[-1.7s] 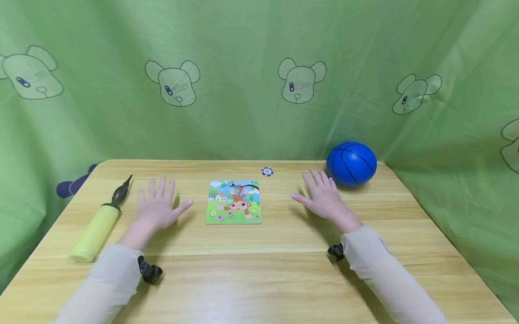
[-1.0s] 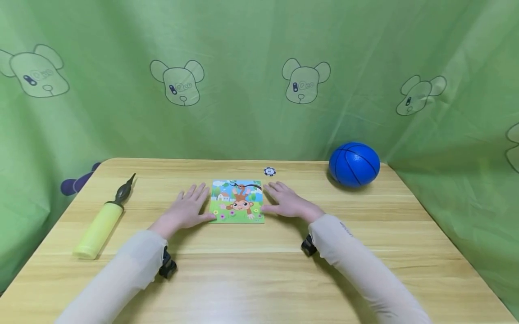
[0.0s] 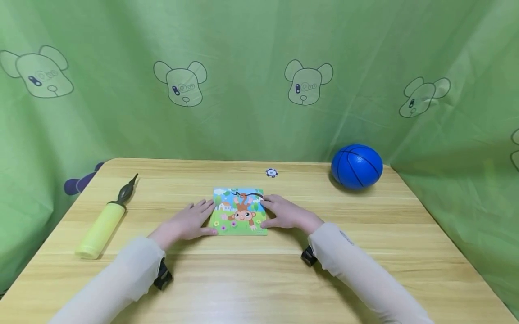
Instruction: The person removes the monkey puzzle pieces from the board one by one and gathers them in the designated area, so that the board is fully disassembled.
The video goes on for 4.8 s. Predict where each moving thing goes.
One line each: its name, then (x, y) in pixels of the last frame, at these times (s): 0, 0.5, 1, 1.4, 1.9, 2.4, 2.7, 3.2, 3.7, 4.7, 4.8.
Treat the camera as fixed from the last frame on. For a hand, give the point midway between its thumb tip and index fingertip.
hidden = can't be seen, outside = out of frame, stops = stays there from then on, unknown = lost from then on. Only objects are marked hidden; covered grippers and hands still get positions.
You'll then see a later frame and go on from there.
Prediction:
monkey puzzle board: (239, 212) (237, 233) (239, 239) stops
puzzle piece with cloud and leaves: (224, 196) (220, 215) (222, 220) (222, 220) (222, 220) (222, 220) (222, 220) (222, 220) (220, 219) (283, 210) (287, 210)
puzzle piece with branch and monkey tail: (239, 196) (237, 214) (238, 220) stops
puzzle piece with branch and sky: (255, 196) (253, 214) (255, 220) stops
puzzle piece with house: (223, 210) (220, 232) (221, 237) stops
puzzle piece with monkey face: (240, 212) (238, 233) (240, 239) stops
right hand: (273, 211) (273, 230) (276, 237) unknown

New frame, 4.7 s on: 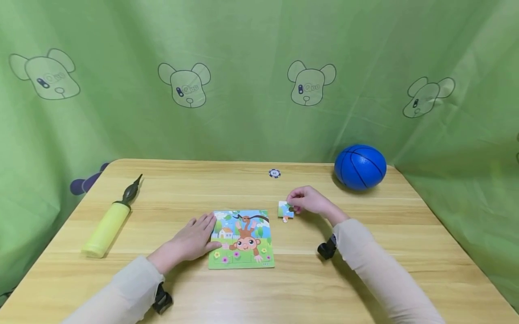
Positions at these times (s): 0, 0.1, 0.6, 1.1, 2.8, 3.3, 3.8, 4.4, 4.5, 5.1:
puzzle piece with branch and monkey tail: (242, 220) (242, 220) (242, 220) (242, 220) (242, 220) (239, 220) (240, 219) (241, 220) (244, 218) (288, 212)
right hand: (299, 202) (303, 202) (308, 203) (307, 204) (246, 221) (246, 222) (247, 218) (253, 211) (257, 208) (304, 205)

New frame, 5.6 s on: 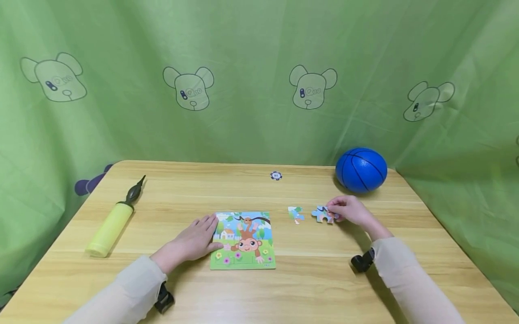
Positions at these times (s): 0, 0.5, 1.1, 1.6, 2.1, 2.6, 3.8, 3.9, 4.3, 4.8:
right hand: (338, 207) (342, 208) (341, 207) (325, 200) (291, 210) (268, 227) (266, 223) (266, 222) (270, 217) (284, 211)

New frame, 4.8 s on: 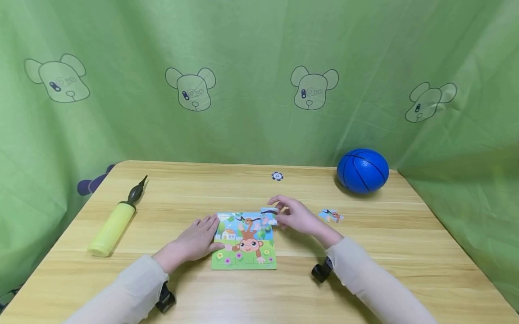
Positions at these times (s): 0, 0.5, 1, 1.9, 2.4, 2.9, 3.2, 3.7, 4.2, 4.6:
puzzle piece with branch and sky: (269, 216) (317, 211) (359, 214) (367, 216) stops
right hand: (285, 211) (335, 208) (374, 207) (382, 210) (382, 210) (369, 198) (341, 198) (297, 210) (262, 227) (247, 232)

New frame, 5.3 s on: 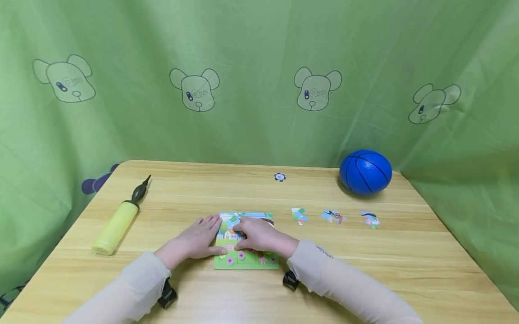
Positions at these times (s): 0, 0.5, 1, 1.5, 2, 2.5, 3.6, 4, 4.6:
puzzle piece with house: (230, 238) (229, 237) (230, 236) (230, 235) (262, 231) (297, 236) (306, 243) stops
right hand: (246, 238) (247, 238) (248, 231) (250, 227) (279, 225) (313, 229) (319, 233) (302, 231) (270, 235)

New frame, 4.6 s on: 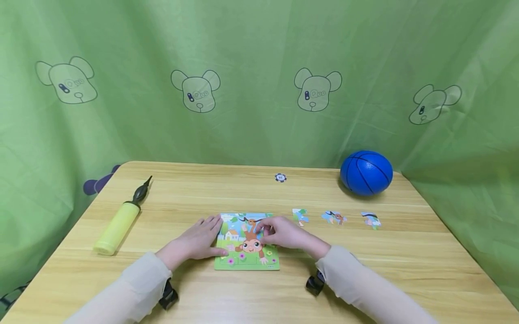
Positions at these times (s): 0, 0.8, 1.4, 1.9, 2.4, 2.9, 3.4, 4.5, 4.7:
puzzle piece with monkey face: (248, 241) (248, 241) (249, 240) (249, 238) (251, 237) (256, 236) (292, 229) (343, 243) (343, 244)
right hand: (270, 236) (260, 234) (260, 235) (261, 233) (261, 226) (275, 219) (311, 220) (356, 236) (356, 236)

